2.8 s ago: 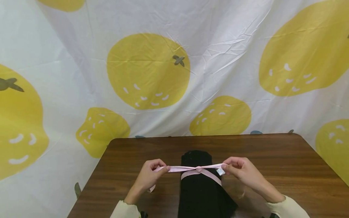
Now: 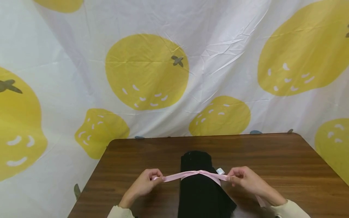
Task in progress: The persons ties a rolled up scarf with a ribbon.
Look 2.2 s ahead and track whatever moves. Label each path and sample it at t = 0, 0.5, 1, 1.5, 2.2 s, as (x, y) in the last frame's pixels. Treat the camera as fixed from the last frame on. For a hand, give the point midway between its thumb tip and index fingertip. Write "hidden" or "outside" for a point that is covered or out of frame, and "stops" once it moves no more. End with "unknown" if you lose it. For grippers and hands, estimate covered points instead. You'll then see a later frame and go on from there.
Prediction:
left hand: (167, 176) (164, 177) (159, 176) (154, 174) (146, 171)
right hand: (226, 176) (231, 174) (239, 173) (246, 172) (252, 170)

